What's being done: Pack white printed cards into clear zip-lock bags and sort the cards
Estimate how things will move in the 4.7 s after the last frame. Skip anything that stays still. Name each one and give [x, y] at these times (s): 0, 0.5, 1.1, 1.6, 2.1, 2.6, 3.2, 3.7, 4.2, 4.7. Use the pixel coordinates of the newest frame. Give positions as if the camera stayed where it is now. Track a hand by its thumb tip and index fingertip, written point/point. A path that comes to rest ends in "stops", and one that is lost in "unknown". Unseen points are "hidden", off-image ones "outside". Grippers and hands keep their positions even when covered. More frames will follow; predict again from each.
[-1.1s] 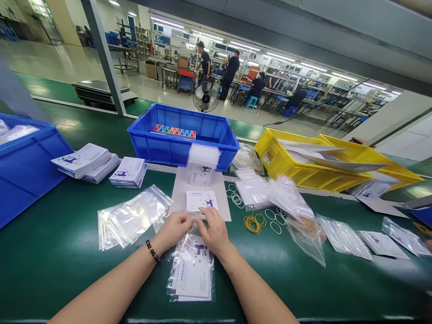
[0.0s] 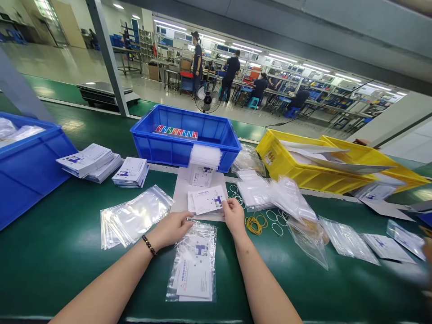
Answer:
clear zip-lock bag: [193, 257] [194, 252] [192, 256] [194, 255] [192, 256] [192, 259] [191, 265] stops
white printed card: [209, 200] [198, 243] [191, 262] [194, 258] [193, 260] [193, 265] stops
clear zip-lock bag: hidden hidden hidden [147, 210] [147, 210] [147, 210] [146, 209] [182, 228] [190, 242] [192, 239]
left hand: [193, 222]/[194, 220] [196, 222]/[193, 228] [197, 223]/[193, 228] [195, 217]/[188, 222] [195, 220]/[190, 225] [197, 226]/[194, 230] [161, 204]/[161, 201] [185, 215]/[187, 213] [191, 208]/[187, 213] [189, 210]/[183, 217]
right hand: [223, 200]/[224, 204] [209, 218]/[209, 220] [200, 226]/[205, 227] [205, 221]/[208, 226] [201, 223]/[205, 228] [198, 226]/[202, 231] [203, 218]/[203, 221] [200, 215]/[196, 218] [200, 219]/[193, 213] [202, 222]/[199, 209]

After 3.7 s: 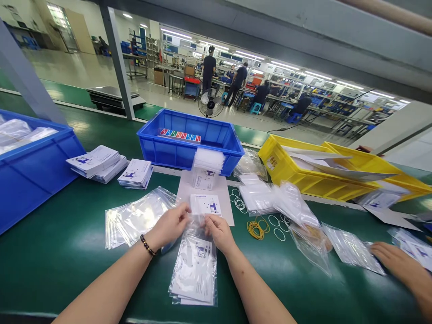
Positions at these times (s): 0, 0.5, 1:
clear zip-lock bag: [186, 229] [193, 243] [195, 240]
left hand: [188, 217]/[190, 215] [194, 210]/[190, 215] [192, 212]/[186, 219]
right hand: [203, 217]/[199, 221] [203, 222]/[196, 216] [205, 225]/[202, 211]

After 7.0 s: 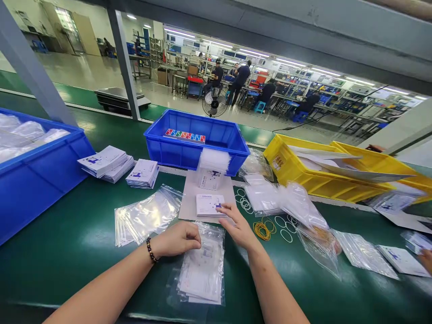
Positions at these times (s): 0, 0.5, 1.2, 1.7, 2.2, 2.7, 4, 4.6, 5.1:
clear zip-lock bag: [197, 262] [190, 269] [191, 272] [196, 267] [195, 269] [199, 266] [197, 269] [198, 269] [195, 265]
white printed card: [210, 205] [216, 202] [219, 224] [201, 281] [197, 282] [200, 279] [197, 282] [199, 276] hidden
white printed card: hidden hidden [210, 204] [210, 204] [215, 204] [215, 206] [220, 205] [215, 218] [193, 272]
left hand: [200, 245]/[198, 250] [197, 247]/[194, 255] [199, 244]/[194, 254] [203, 244]/[195, 253] [199, 238]/[196, 246] [198, 236]/[197, 243] [200, 237]/[197, 245] [199, 233]/[203, 240] [201, 230]/[202, 238]
right hand: [219, 220]/[213, 214] [227, 202]/[230, 201] [232, 211]/[232, 207] [212, 234]/[210, 242] [224, 205]/[230, 198] [218, 206]/[227, 196] [223, 209]/[237, 196] [228, 209]/[230, 205] [209, 235]/[205, 217]

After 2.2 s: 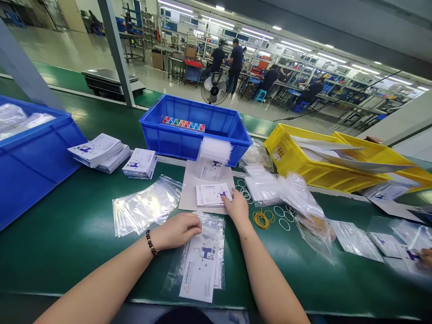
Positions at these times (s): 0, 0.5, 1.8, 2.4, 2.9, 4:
clear zip-lock bag: [196, 258] [201, 255] [199, 258] [200, 258] [197, 254] [201, 251]
white printed card: [215, 194] [216, 196] [221, 196] [217, 209] [196, 263] [204, 258]
left hand: [201, 228]/[198, 236] [200, 227]/[198, 233] [201, 227]/[198, 235] [200, 223]/[204, 230] [203, 221]/[203, 228] [197, 218]/[194, 222]
right hand: [225, 196]/[230, 188] [218, 197]/[227, 187] [223, 199]/[238, 187] [230, 199]/[232, 195] [211, 225]/[206, 208] [212, 225]/[215, 229]

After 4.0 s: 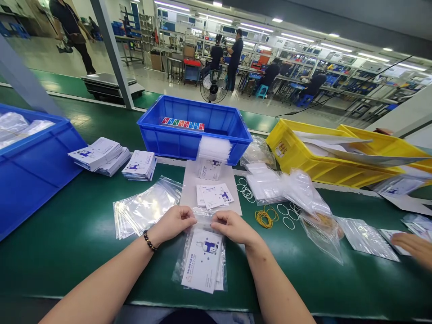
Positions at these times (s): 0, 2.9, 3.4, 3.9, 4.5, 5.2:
clear zip-lock bag: [201, 252] hidden hidden [207, 252] [205, 248] [205, 260]
white printed card: [203, 260] hidden hidden [205, 263] [208, 255] [208, 271]
stack of bagged cards: hidden hidden hidden hidden [205, 257] [203, 268]

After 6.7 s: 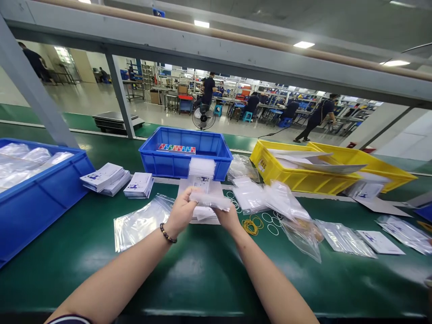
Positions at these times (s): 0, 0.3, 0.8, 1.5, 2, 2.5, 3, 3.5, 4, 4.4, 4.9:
stack of bagged cards: [209, 202] [202, 185] [201, 176] stops
clear zip-lock bag: hidden hidden hidden [157, 211] [151, 219] [178, 252] [170, 252] [175, 254] [190, 267] [189, 265] [195, 257]
white printed card: [207, 208] [207, 208] [207, 208] [207, 208] [203, 208] [203, 209] [203, 209] [203, 209] [203, 209] [201, 208] [200, 215]
left hand: [199, 197]/[202, 196] [197, 182]/[196, 180] [194, 167]/[182, 160] [179, 169]/[177, 165] [158, 231]/[162, 231] [185, 255]/[186, 254] [189, 233]/[184, 248] [185, 231]/[179, 245] [191, 239]/[187, 247] [193, 221]/[193, 234] [194, 231]/[191, 239]
right hand: [211, 205]/[207, 200] [206, 191]/[204, 187] [211, 174]/[216, 166] [214, 186]/[218, 179] [208, 214]/[209, 204] [193, 234]/[187, 229] [190, 239]/[188, 247] [190, 239]/[187, 238] [203, 229]/[203, 230] [207, 218]/[200, 212] [212, 211]/[213, 204]

